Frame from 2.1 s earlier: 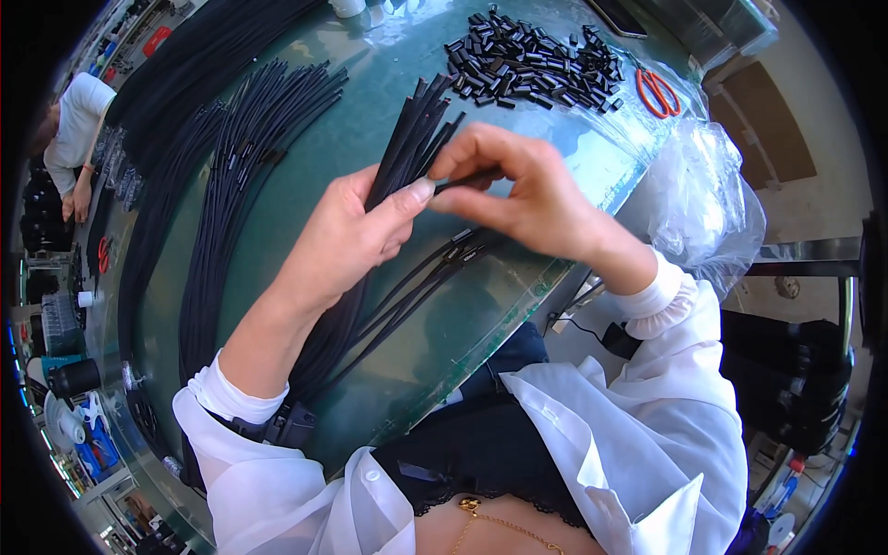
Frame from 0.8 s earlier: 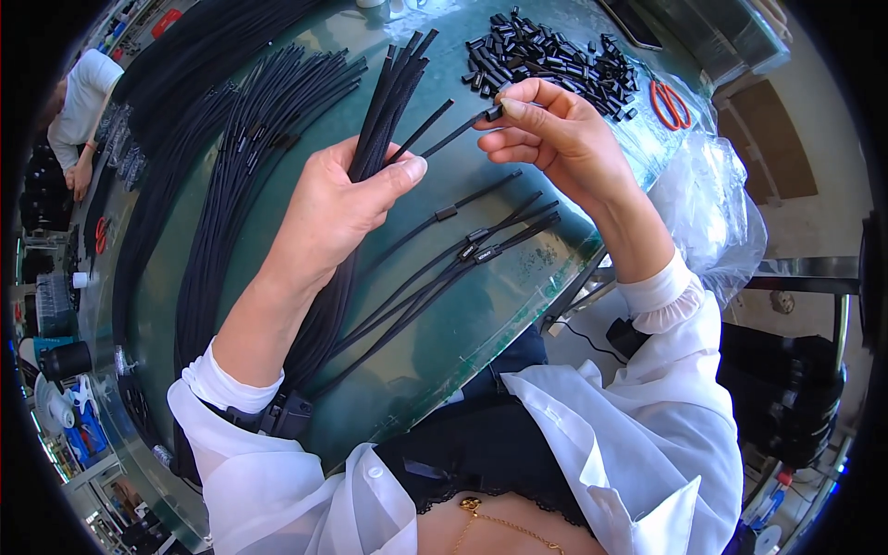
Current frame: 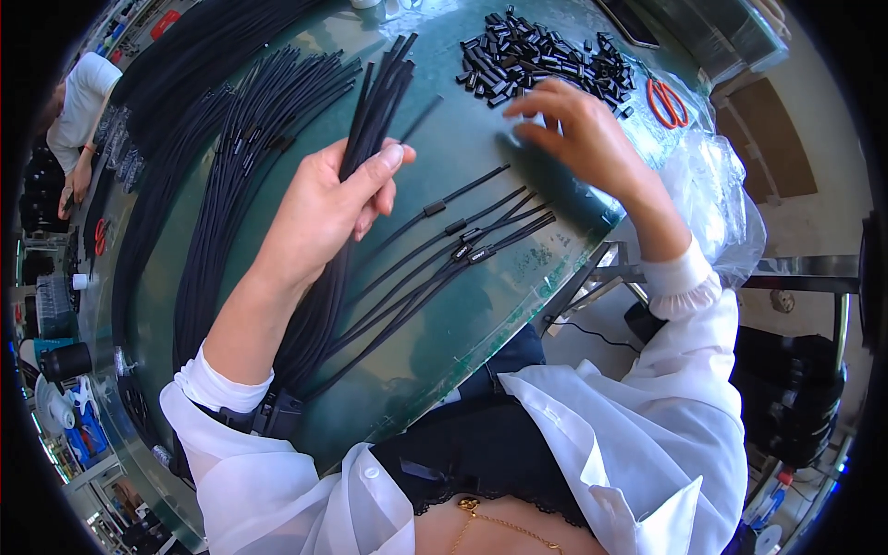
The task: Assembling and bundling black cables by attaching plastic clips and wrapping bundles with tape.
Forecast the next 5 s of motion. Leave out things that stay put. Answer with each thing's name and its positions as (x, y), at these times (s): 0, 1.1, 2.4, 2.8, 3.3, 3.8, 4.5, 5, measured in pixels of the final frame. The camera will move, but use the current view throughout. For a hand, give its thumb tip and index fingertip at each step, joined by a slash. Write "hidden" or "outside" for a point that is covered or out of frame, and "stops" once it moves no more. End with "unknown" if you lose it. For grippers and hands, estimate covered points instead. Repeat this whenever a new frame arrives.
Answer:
small black plastic clip: hidden hidden (475, 97) (434, 169) hidden hidden hidden hidden
small black plastic clip: hidden hidden hidden hidden hidden (481, 118) (494, 132) (470, 169)
left hand: (405, 150)/(402, 168) (422, 171)/(416, 193) (397, 156)/(385, 167) (424, 169)/(414, 187) (393, 145)/(394, 163) (399, 160)/(388, 169) (403, 169)/(395, 174) (422, 178)/(415, 182)
right hand: (524, 136)/(515, 124) (443, 190)/(441, 180) (487, 96)/(473, 90) (446, 168)/(436, 157) (531, 109)/(536, 102) (492, 114)/(486, 112) (503, 131)/(500, 129) (482, 171)/(479, 158)

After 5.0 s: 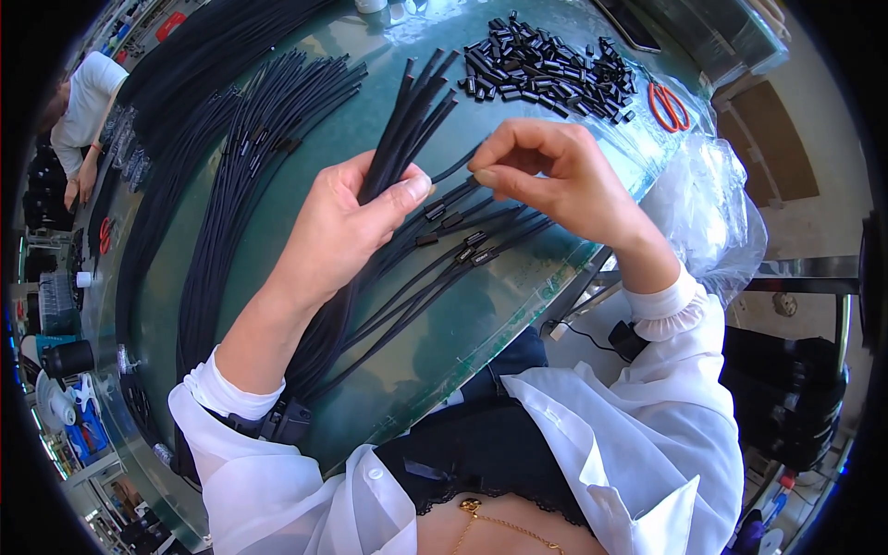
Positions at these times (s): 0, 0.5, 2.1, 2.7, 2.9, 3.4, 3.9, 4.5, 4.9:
bundle of black cords: (358, 229) (354, 225) (345, 226) (341, 228) (342, 222) (334, 218) (345, 227) (337, 217) (329, 219)
small black plastic clip: (475, 172) (500, 132) hidden hidden hidden hidden hidden hidden hidden
small black plastic clip: hidden hidden (477, 134) (425, 189) (406, 210) (406, 210) (406, 210) hidden hidden
small black plastic clip: hidden hidden hidden hidden hidden (472, 93) (455, 145) hidden hidden
left hand: (427, 180)/(420, 184) (422, 178)/(415, 185) (412, 173)/(399, 181) (397, 168)/(399, 187) (398, 152)/(407, 177) (393, 156)/(391, 168) (414, 170)/(408, 179) (389, 150)/(397, 169) (390, 163)/(381, 176)
right hand: (486, 174)/(483, 161) (517, 130)/(509, 122) (486, 128)/(479, 127) (502, 157)/(496, 151) (508, 83)/(500, 74) (485, 91)/(474, 80) (469, 139)/(463, 133) (491, 84)/(481, 69) (466, 103)/(466, 104)

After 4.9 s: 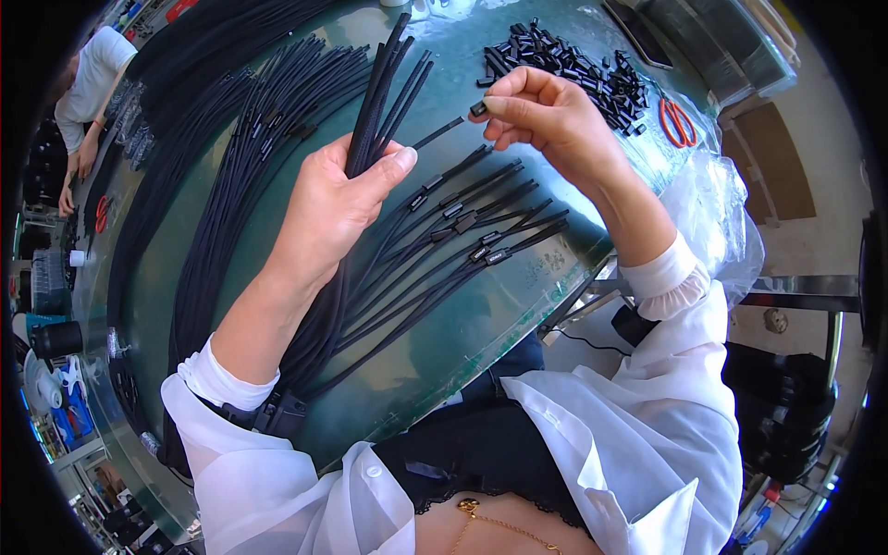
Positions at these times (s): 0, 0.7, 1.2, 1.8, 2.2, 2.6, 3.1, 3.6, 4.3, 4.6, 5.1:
bundle of black cords: (344, 208) (357, 221) (357, 228) (339, 199) (344, 208) (372, 217) (352, 198) (343, 198) (349, 204) (345, 207) (335, 216)
small black plastic clip: (479, 108) (489, 143) (439, 193) hidden hidden hidden hidden hidden hidden hidden hidden
small black plastic clip: hidden hidden hidden (488, 92) (496, 115) (460, 179) hidden hidden hidden hidden hidden
left hand: (412, 155)/(400, 168) (427, 171)/(413, 190) (424, 171)/(421, 193) (404, 145)/(397, 154) (422, 159)/(412, 164) (452, 162)/(444, 183) (415, 132)/(419, 148) (408, 140)/(403, 150) (407, 147)/(421, 167) (391, 147)/(400, 167) (402, 162)/(393, 170)
right hand: (490, 103)/(489, 104) (498, 146)/(507, 140) (498, 168)/(501, 166) (496, 94)/(491, 87) (512, 110)/(500, 106) (478, 175)/(475, 161) (487, 77)/(482, 67) (501, 75)/(492, 77) (512, 115)/(506, 107) (474, 62)/(463, 51) (438, 114)/(433, 119)

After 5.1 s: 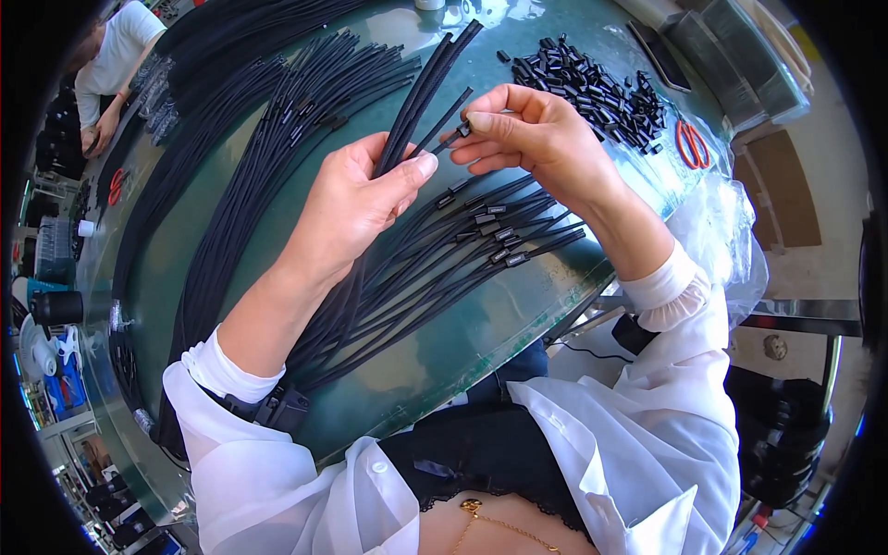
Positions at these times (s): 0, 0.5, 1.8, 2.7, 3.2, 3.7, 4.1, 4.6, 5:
bundle of black cords: (364, 205) (367, 209) (361, 197) (381, 203) (375, 183) (364, 168) (369, 178) (384, 187) (374, 170)
small black plastic clip: (465, 128) (441, 162) hidden hidden hidden hidden hidden hidden hidden
small black plastic clip: hidden hidden (495, 114) (460, 162) hidden hidden hidden hidden hidden
small black plastic clip: hidden hidden hidden hidden (499, 58) (475, 60) (482, 85) (462, 150) hidden
left hand: (435, 159)/(423, 167) (428, 163)/(424, 178) (430, 144)/(424, 154) (450, 160)/(449, 185) (440, 121)/(447, 134) (419, 106)/(426, 120) (442, 128)/(438, 141) (453, 124)/(455, 154) (438, 115)/(442, 139)
right hand: (472, 116)/(465, 122) (452, 162)/(448, 161) (504, 113)/(496, 111) (474, 165)/(468, 153) (511, 64)/(510, 55) (479, 62)/(476, 63) (497, 74)/(493, 76) (471, 142)/(467, 137) (511, 58)/(508, 49)

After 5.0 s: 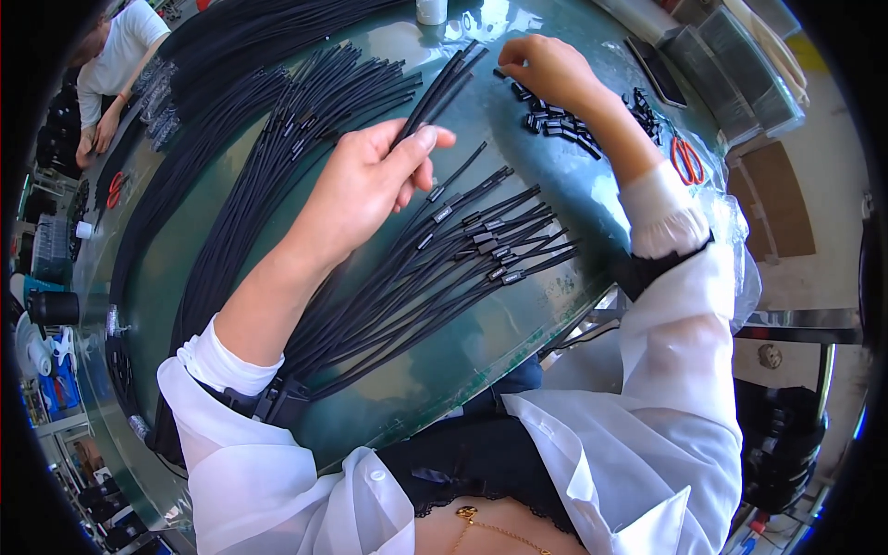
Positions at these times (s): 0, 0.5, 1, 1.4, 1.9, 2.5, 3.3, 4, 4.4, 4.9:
bundle of black cords: (372, 187) (354, 178) (379, 189) (359, 196) (360, 161) (357, 170) (370, 154) (361, 158) (355, 165) (366, 178)
small black plastic clip: (499, 72) (474, 81) (458, 143) (427, 162) hidden hidden hidden hidden hidden hidden
small black plastic clip: hidden hidden hidden hidden hidden hidden hidden (499, 61) (493, 99) hidden
left hand: (435, 134)/(438, 157) (413, 111)/(411, 129) (446, 138)/(444, 158) (420, 154)/(423, 174) (417, 108)/(418, 126) (424, 124)/(412, 143) (429, 97)/(440, 114) (419, 100)/(423, 117) (432, 118)/(427, 130) (422, 135)/(427, 149)
right hand: (508, 74)/(505, 65) (485, 70)/(476, 72) (468, 145)/(466, 136) (501, 145)/(501, 150) (512, 55)/(515, 50) (482, 97)/(472, 93) (517, 64)/(522, 60) (506, 60)/(486, 58) (497, 103)/(485, 88) (532, 129)/(526, 124)

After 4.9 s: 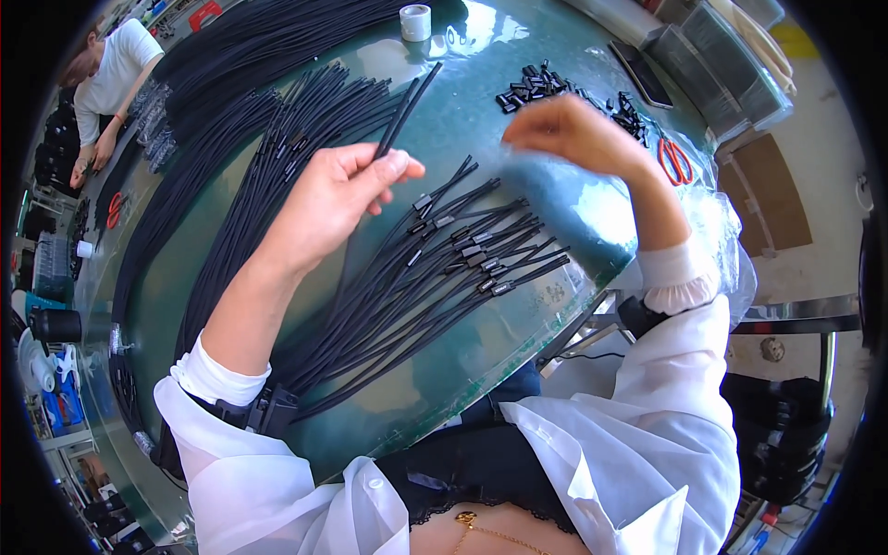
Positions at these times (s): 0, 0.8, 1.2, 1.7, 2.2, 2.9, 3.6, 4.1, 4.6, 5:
bundle of black cords with clips: (405, 291) (405, 291) (405, 291) (405, 291) (405, 291) (405, 291) (405, 291) (348, 318) (344, 317) (337, 324)
small black plastic clip: hidden (473, 84) (441, 139) hidden hidden hidden hidden hidden hidden hidden
single black cord: hidden hidden hidden hidden hidden hidden hidden hidden (183, 388) (173, 310)
left hand: (410, 154)/(416, 166) (411, 133)/(405, 148) (427, 140)/(427, 162) (399, 142)/(411, 155) (394, 135)/(399, 147) (404, 145)/(398, 155) (431, 219)/(409, 215) (417, 327)/(387, 263) (285, 306)/(261, 288) (186, 296)/(189, 298)
right hand: (518, 142)/(512, 137) (485, 74)/(470, 74) (455, 129)/(445, 136) (521, 76)/(528, 72) (491, 71)/(495, 68) (484, 100)/(471, 98) (506, 176)/(495, 159) (516, 201)/(458, 163) (513, 207)/(495, 187) (514, 212)/(497, 191)

